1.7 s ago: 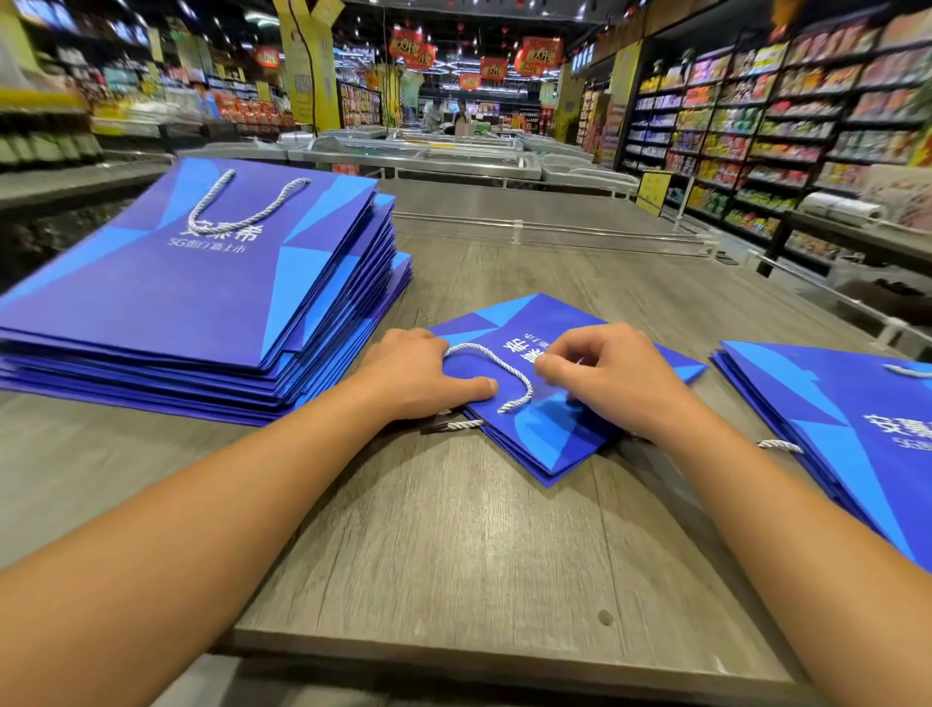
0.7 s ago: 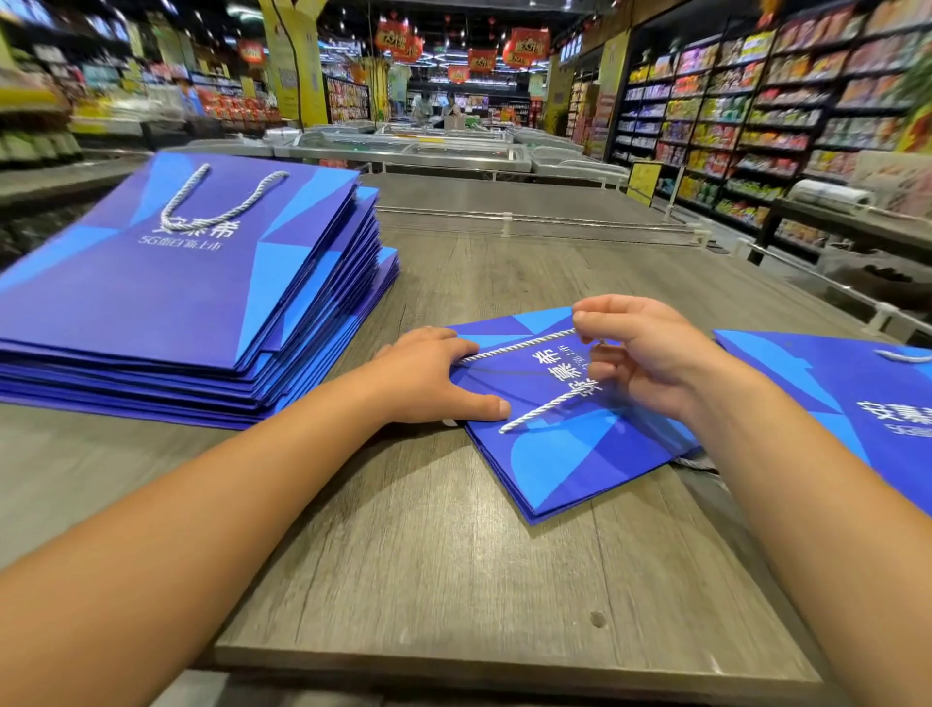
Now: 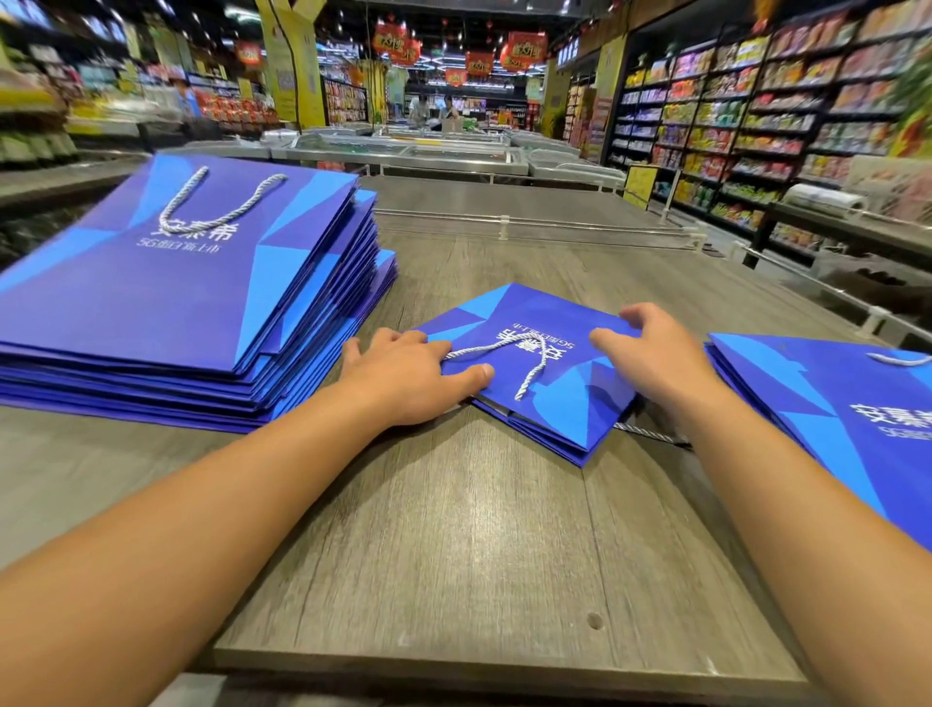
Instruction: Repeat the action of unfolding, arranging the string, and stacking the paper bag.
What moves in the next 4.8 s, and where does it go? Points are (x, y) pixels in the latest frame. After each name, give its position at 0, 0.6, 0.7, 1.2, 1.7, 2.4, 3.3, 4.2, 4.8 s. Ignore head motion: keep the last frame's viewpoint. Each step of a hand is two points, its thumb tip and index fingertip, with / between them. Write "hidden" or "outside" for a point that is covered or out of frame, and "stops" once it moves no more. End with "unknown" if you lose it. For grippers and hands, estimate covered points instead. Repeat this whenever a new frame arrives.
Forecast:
blue paper bag with rope handles: (533, 359) (538, 358) (536, 350) (572, 301) (531, 229) (485, 185) (530, 369) (536, 364) (535, 359)
left hand: (489, 367)/(451, 345) (485, 379)/(450, 340) (484, 378)/(446, 344) (480, 334)/(452, 283) (438, 305)/(461, 306) (412, 272)/(424, 263) (488, 431)/(487, 383) (485, 423)/(489, 386) (490, 381)/(472, 388)
right hand: (596, 330)/(620, 313) (605, 358)/(648, 345) (610, 338)/(653, 305) (629, 308)/(620, 304) (526, 348)/(537, 311) (569, 305)/(564, 312) (535, 367)/(528, 361) (512, 375)/(507, 384) (517, 371)/(495, 384)

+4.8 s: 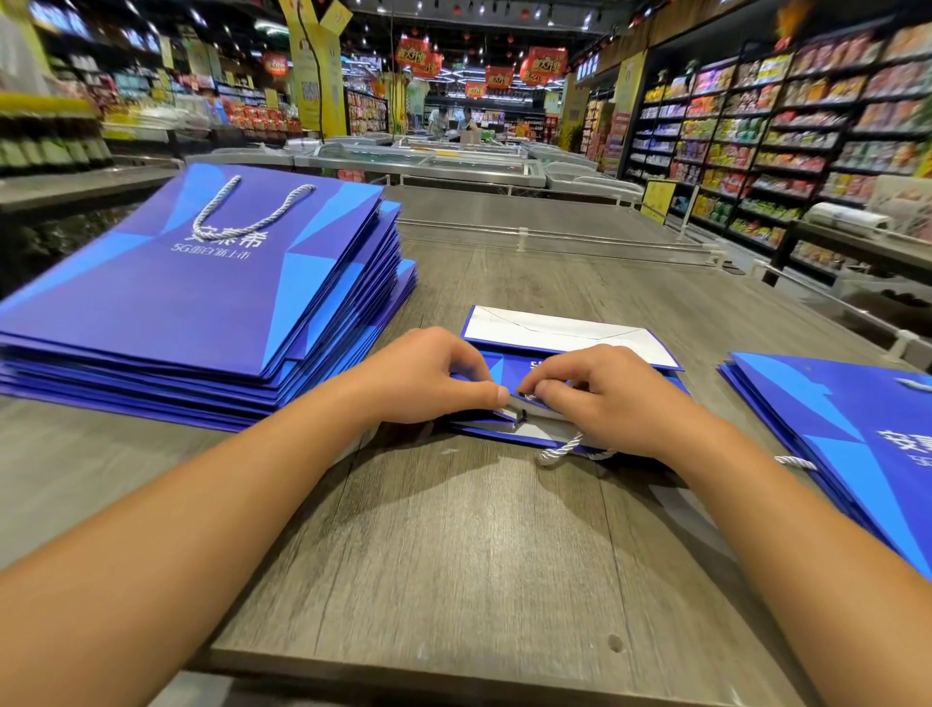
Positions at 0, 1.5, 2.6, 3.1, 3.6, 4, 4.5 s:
blue paper bag with rope handles: (556, 373) (579, 375) (580, 412) (586, 421) (590, 422) (549, 378) (536, 362)
left hand: (510, 394)/(492, 400) (496, 374)/(489, 382) (512, 416)/(512, 389) (542, 434)/(515, 380) (545, 426)/(523, 385) (519, 386)/(482, 372) (512, 393)/(470, 361)
right hand: (537, 384)/(515, 397) (523, 379)/(525, 374) (611, 355)/(600, 342) (586, 333)/(593, 347) (579, 347)/(594, 373) (606, 354)/(634, 358) (631, 364)/(646, 322)

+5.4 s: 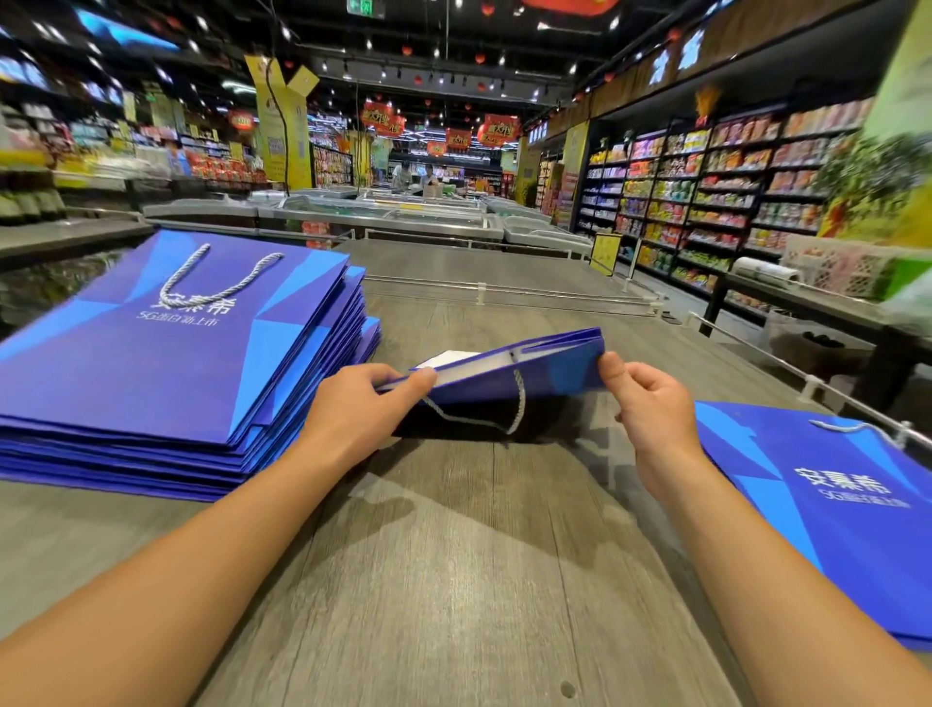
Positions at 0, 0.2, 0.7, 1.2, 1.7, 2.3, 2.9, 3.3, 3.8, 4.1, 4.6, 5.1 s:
blue paper bag with rope handles: (502, 373) (506, 381) (522, 363) (484, 320) (487, 381) (485, 459) (489, 455) (498, 497) (502, 545) (502, 555) (506, 559) (489, 562)
left hand: (427, 366)/(414, 394) (420, 370)/(409, 361) (404, 340)/(386, 379) (327, 273)/(336, 334) (407, 361)/(387, 315) (470, 444)/(445, 399) (465, 459)/(425, 405) (449, 431)/(412, 437) (469, 465)/(447, 436) (489, 450)/(462, 408) (466, 439)/(439, 408) (455, 444)/(423, 406)
right hand: (602, 345)/(598, 386) (628, 346)/(618, 402) (662, 335)/(623, 373) (559, 387)/(562, 373) (565, 369)/(588, 365) (507, 424)/(524, 383) (525, 438)/(562, 412) (566, 428)/(589, 453) (544, 433)/(544, 438) (501, 435)/(506, 422) (521, 422)/(514, 439) (578, 431)/(575, 457)

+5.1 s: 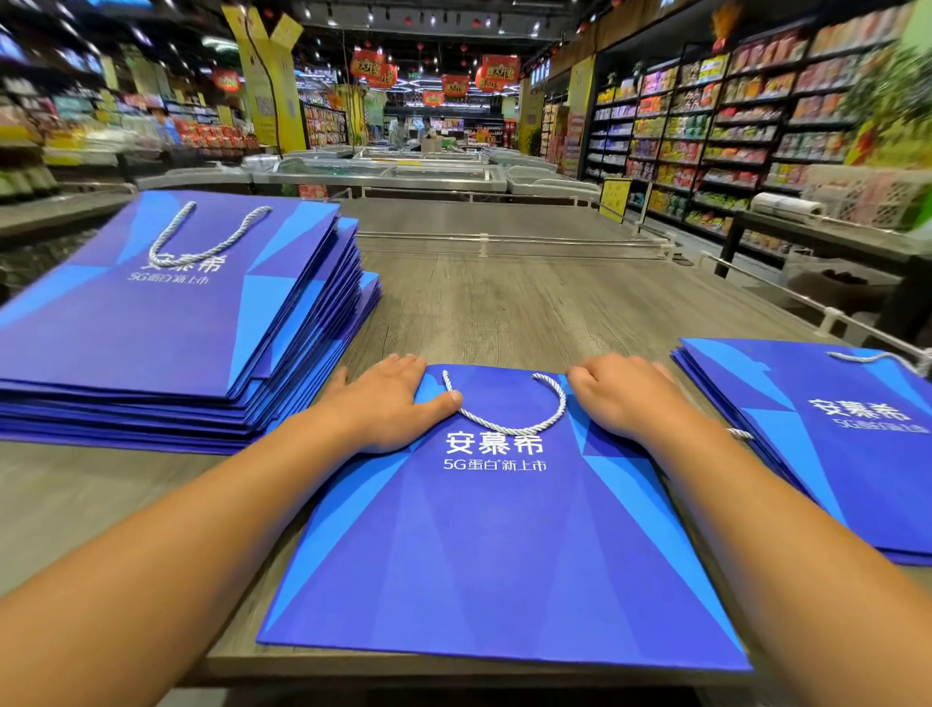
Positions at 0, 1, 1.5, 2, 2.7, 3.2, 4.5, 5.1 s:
blue paper bag with rope handles: (498, 503) (535, 388) (489, 296) (392, 203) (158, 295) (162, 280) stops
blue paper bag with rope handles: (842, 430) (842, 430) (842, 430) (842, 430) (842, 430) (842, 430) (736, 357) (569, 326)
left hand: (459, 391)/(426, 356) (438, 361)/(410, 353) (376, 285)/(370, 295) (261, 234)/(219, 163) (101, 325)/(84, 305) (156, 319)/(126, 268) (553, 303)/(555, 341) (507, 354)/(502, 319)
right hand: (584, 373)/(581, 399) (698, 288)/(731, 260) (562, 350)/(569, 335) (461, 272)/(504, 255) (201, 338)/(246, 299) (243, 322)/(281, 271) (769, 427)/(742, 420) (694, 413)/(698, 444)

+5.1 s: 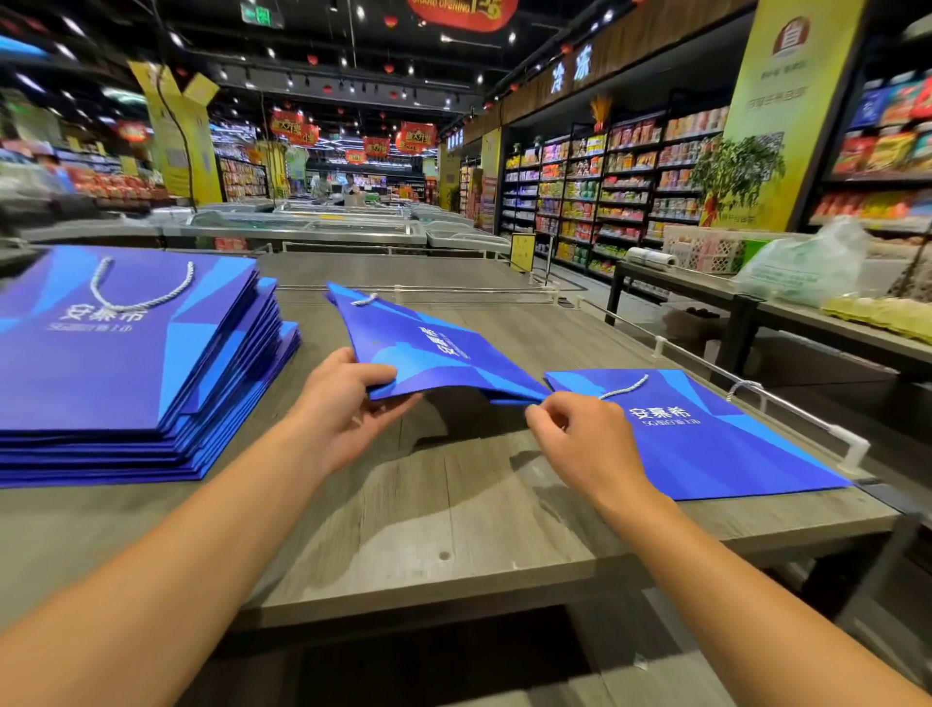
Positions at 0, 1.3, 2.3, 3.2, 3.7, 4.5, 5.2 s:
blue paper bag with rope handles: (434, 350) (425, 113) (388, 384) (376, 383) stops
left hand: (396, 375)/(393, 349) (304, 191)/(315, 180) (339, 394)/(333, 384) (346, 390)/(335, 397) (316, 340)/(306, 351) (325, 340)/(324, 341) (360, 382)/(357, 403)
right hand: (531, 408)/(538, 431) (563, 183)/(551, 174) (418, 384)/(416, 377) (363, 403)/(368, 413) (371, 404)/(376, 413) (347, 414)/(350, 419) (362, 384)/(359, 386)

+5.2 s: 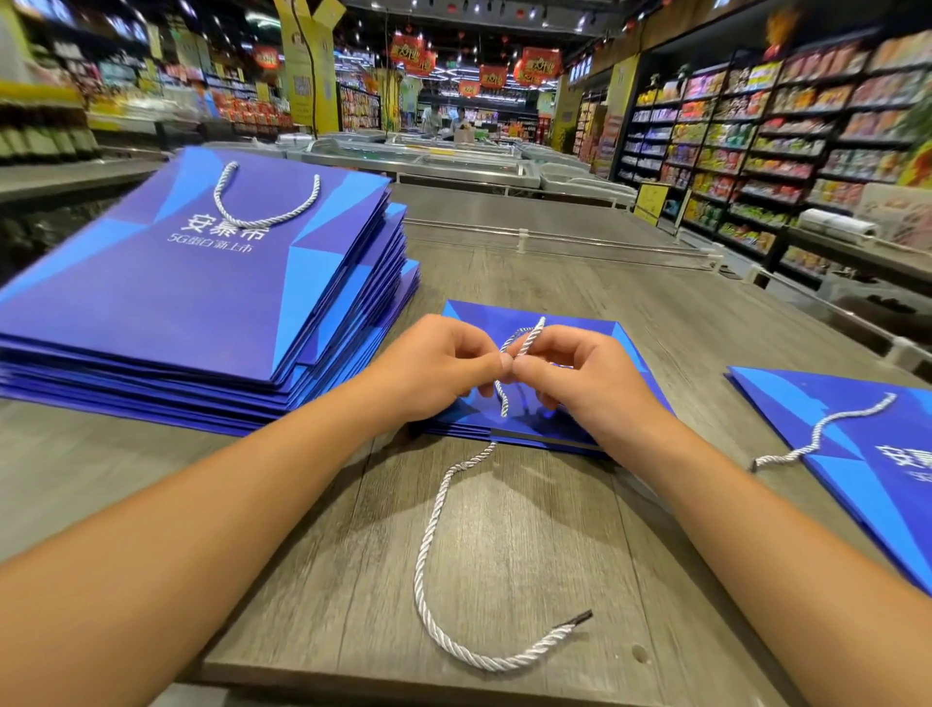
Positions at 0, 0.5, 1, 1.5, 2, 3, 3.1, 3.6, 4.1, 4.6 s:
blue paper bag with rope handles: (536, 373) (532, 359) (517, 355) (518, 353) (524, 352) (513, 349) (514, 348) (522, 355) (529, 349) (542, 373)
left hand: (508, 357)/(501, 384) (490, 394)/(491, 379) (500, 392)/(507, 384) (501, 375)/(496, 382) (497, 349)/(497, 355) (526, 377)/(530, 384) (526, 381)/(526, 391) (524, 395)/(519, 409) (526, 415)/(503, 424) (513, 390)/(474, 365)
right hand: (511, 360)/(508, 363) (572, 362)/(575, 372) (545, 382)/(546, 389) (537, 379)/(532, 392) (550, 369)/(575, 403) (547, 353)/(557, 387) (547, 359)/(547, 379) (549, 370)/(558, 387) (558, 363)/(571, 379) (540, 430)/(564, 441)

